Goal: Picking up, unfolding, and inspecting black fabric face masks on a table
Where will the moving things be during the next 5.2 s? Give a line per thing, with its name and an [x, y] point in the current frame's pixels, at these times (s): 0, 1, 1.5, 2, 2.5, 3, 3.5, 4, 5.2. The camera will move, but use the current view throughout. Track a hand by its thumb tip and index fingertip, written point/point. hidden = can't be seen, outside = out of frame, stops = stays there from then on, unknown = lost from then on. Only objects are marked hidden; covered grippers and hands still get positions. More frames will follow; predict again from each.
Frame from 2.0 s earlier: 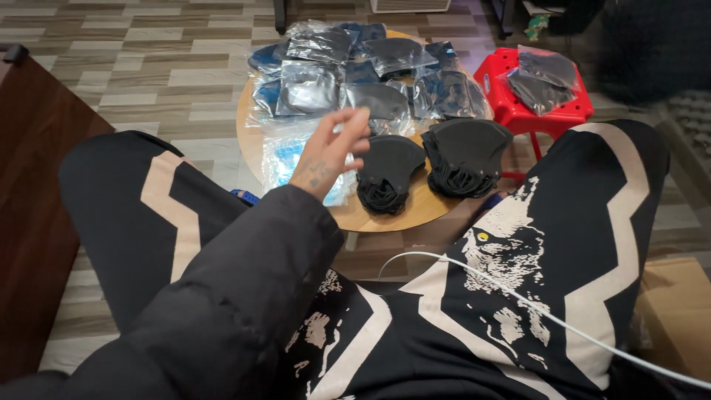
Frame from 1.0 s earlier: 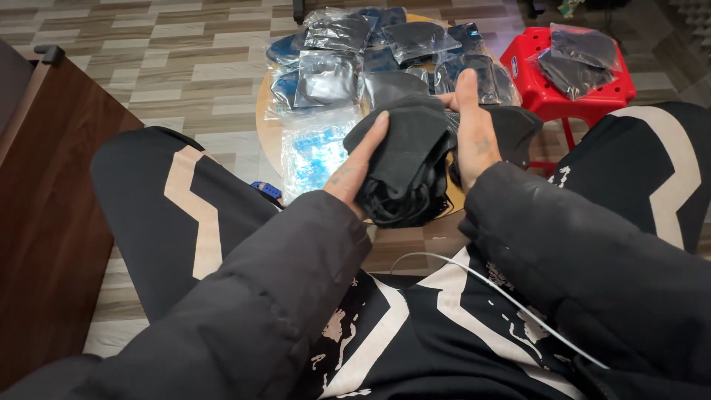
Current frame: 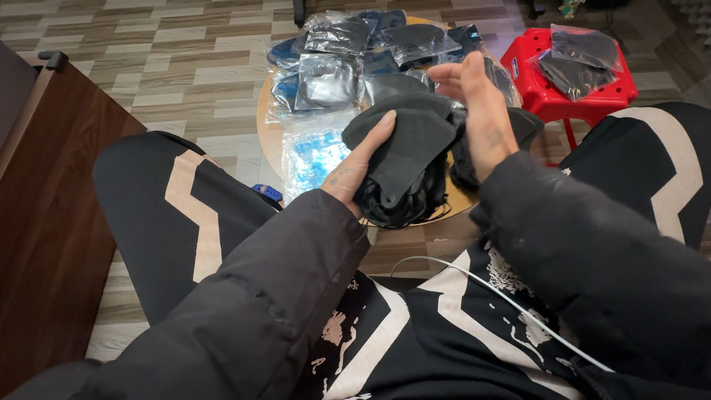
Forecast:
black face mask: hidden hidden hidden hidden [411, 137] [421, 145] [363, 169] [365, 174] [351, 152]
black face mask: hidden hidden hidden hidden hidden hidden [414, 154] [414, 154] [386, 171]
left hand: [392, 117]/[414, 129] [416, 145]/[386, 141] [385, 151]/[350, 143] [374, 171]/[353, 161] [369, 174]/[361, 167] [381, 141]/[371, 143] [356, 155]/[345, 157] [356, 159]/[343, 159] [373, 147]/[367, 147]
right hand: [473, 61]/[428, 76] [416, 140]/[429, 116] [421, 139]/[437, 103] [437, 137]/[445, 119] [445, 125]/[449, 121] [451, 123]/[445, 117] [427, 160]/[421, 152] [434, 152]/[441, 134] [409, 156]/[411, 150]

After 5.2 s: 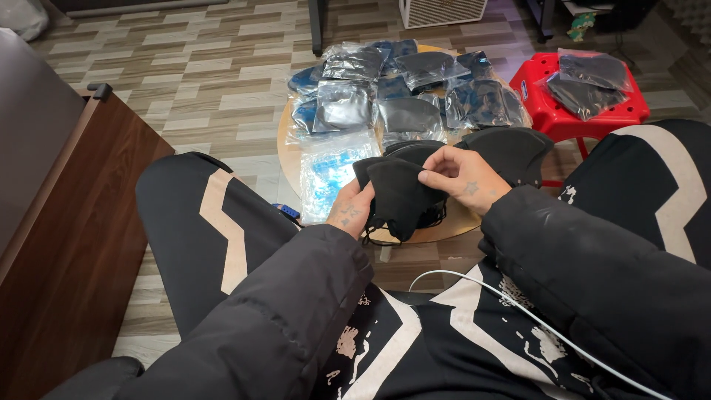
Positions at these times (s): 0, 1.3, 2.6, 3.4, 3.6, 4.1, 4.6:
black face mask: [400, 191] [408, 190] [376, 189] hidden hidden hidden hidden
black face mask: hidden hidden [429, 162] [400, 189] [399, 190] [405, 188] [377, 189]
left hand: [387, 168]/[382, 168] [365, 153]/[385, 150] [367, 173]/[355, 179] [377, 161]/[378, 176] [377, 158]/[375, 176] [359, 150]/[379, 146] [361, 169]/[355, 181]
right hand: [422, 177]/[423, 171] [419, 165]/[413, 176] [455, 151]/[456, 144] [418, 175]/[425, 166] [414, 173]/[419, 164] [415, 165]/[409, 176] [426, 165]/[430, 161]

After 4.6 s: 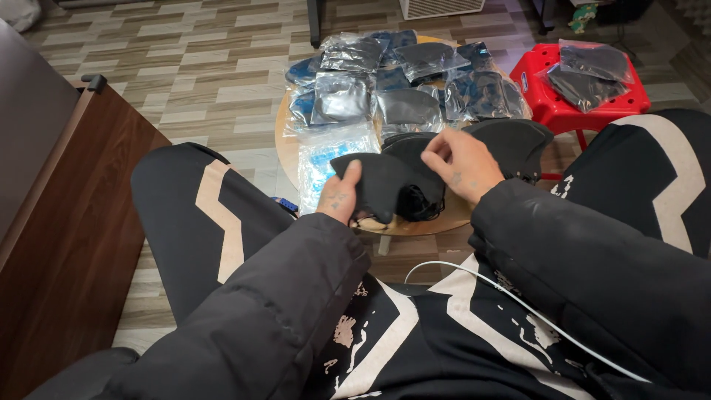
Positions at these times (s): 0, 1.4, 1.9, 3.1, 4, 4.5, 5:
black face mask: [417, 161] [396, 182] [397, 184] [375, 181] [375, 179] hidden hidden
black face mask: hidden hidden hidden [421, 164] [438, 150] [394, 183] [396, 184]
left hand: [360, 161]/[353, 174] [384, 156]/[374, 166] [375, 139]/[378, 165] [357, 166]/[354, 175] [358, 165]/[347, 172] [379, 159]/[376, 167] [379, 150]/[379, 170]
right hand: [425, 157]/[429, 153] [422, 162]/[417, 156] [416, 164]/[419, 162] [427, 157]/[432, 148] [459, 130]/[459, 124] [412, 163]/[415, 158] [410, 160]/[414, 156]

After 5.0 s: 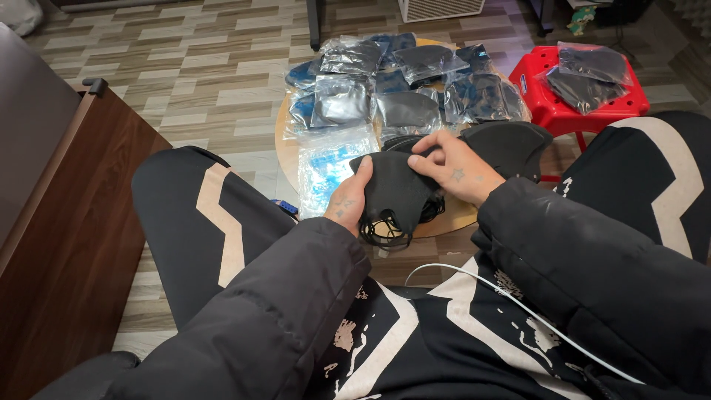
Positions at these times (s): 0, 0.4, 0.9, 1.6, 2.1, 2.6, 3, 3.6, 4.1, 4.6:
black face mask: [397, 186] [401, 179] [398, 183] [375, 182] [371, 180] hidden hidden hidden hidden hidden
black face mask: hidden hidden hidden [421, 163] [431, 153] [395, 185] [398, 185] [400, 183] [373, 180] [374, 181]
left hand: [380, 152]/[379, 172] [355, 147]/[373, 139] [388, 159]/[386, 172] [368, 165]/[356, 174] [359, 164]/[349, 173] [380, 161]/[376, 168] [379, 150]/[384, 168] [360, 148]/[380, 142] [362, 170]/[357, 179] [362, 169]/[349, 176]
right hand: [411, 162]/[415, 158] [417, 155]/[413, 172] [412, 148]/[411, 163] [441, 163]/[445, 148] [462, 137]/[461, 133] [420, 168]/[423, 163] [419, 168]/[427, 163] [416, 160]/[408, 177] [427, 163]/[429, 167] [443, 162]/[447, 143]

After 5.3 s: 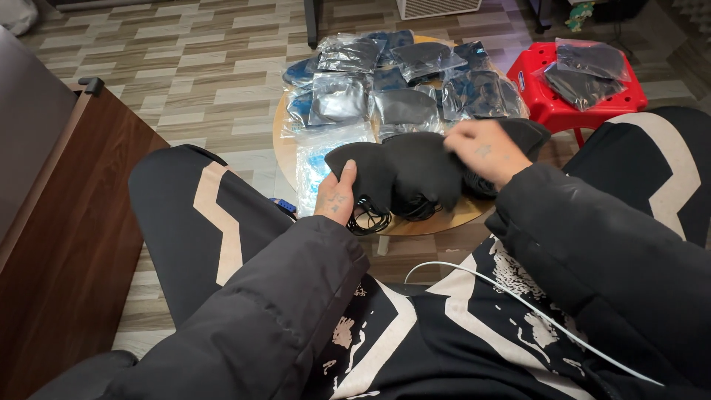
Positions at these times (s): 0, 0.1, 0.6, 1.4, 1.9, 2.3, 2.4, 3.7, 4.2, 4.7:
black face mask: [366, 170] [355, 159] hidden hidden hidden hidden hidden hidden hidden hidden
black face mask: [424, 164] [397, 183] [393, 177] [395, 178] [369, 178] [373, 178] [374, 178] hidden hidden hidden
black face mask: hidden hidden hidden hidden [419, 157] [419, 157] [419, 157] [397, 179] stops
left hand: [353, 162]/[346, 168] [362, 158]/[354, 163] [369, 140]/[380, 160] [354, 141]/[377, 138] [356, 163]/[352, 174] [363, 162]/[354, 172] [362, 163]/[352, 173] [374, 146]/[382, 166] [357, 141]/[372, 144] [364, 147]/[376, 150]
right hand: [446, 142]/[440, 136] [420, 161]/[411, 156] [417, 162]/[422, 158] [408, 154]/[402, 170] [423, 164]/[430, 148] [439, 164]/[448, 138] [441, 159]/[450, 136] [416, 164]/[421, 159] [416, 156]/[411, 171] [412, 151]/[407, 165]

